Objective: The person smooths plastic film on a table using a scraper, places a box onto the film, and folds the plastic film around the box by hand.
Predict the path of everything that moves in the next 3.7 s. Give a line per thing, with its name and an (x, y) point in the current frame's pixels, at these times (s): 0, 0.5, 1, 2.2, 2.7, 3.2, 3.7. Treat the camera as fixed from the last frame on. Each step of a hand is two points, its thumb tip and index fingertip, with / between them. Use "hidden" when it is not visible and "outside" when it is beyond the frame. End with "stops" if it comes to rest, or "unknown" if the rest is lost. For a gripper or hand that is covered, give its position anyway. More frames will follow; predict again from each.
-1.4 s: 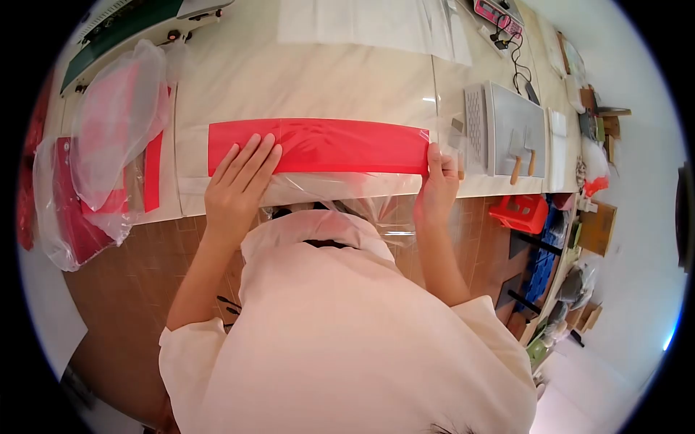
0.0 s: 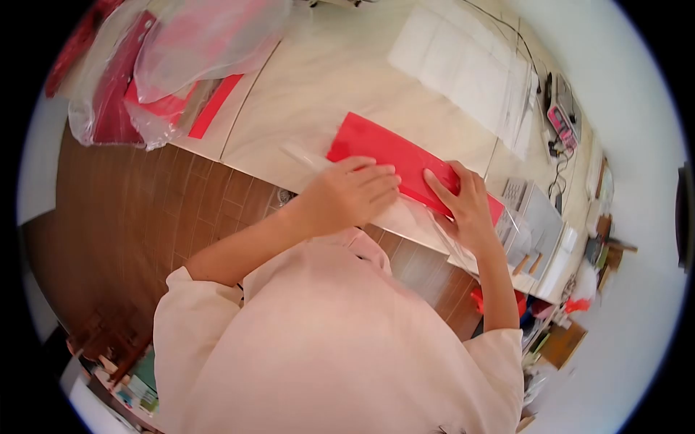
flat red box: (418, 168) (442, 173) (445, 179) (436, 168) stops
clear plastic film: (451, 204) (460, 203) (466, 205) (453, 178) (452, 183) (455, 198) (458, 194)
left hand: (389, 203)/(395, 198) (398, 175)/(405, 167) (399, 173)/(406, 162) (371, 147)/(372, 135) (367, 155)/(371, 139) (394, 176)/(392, 168) (393, 173)/(390, 169)
right hand: (439, 213)/(428, 173) (443, 225)/(448, 196) (513, 243)/(517, 245) (467, 197)/(477, 201) (460, 213)/(473, 214) (483, 240)/(493, 239) (488, 210)/(493, 193)

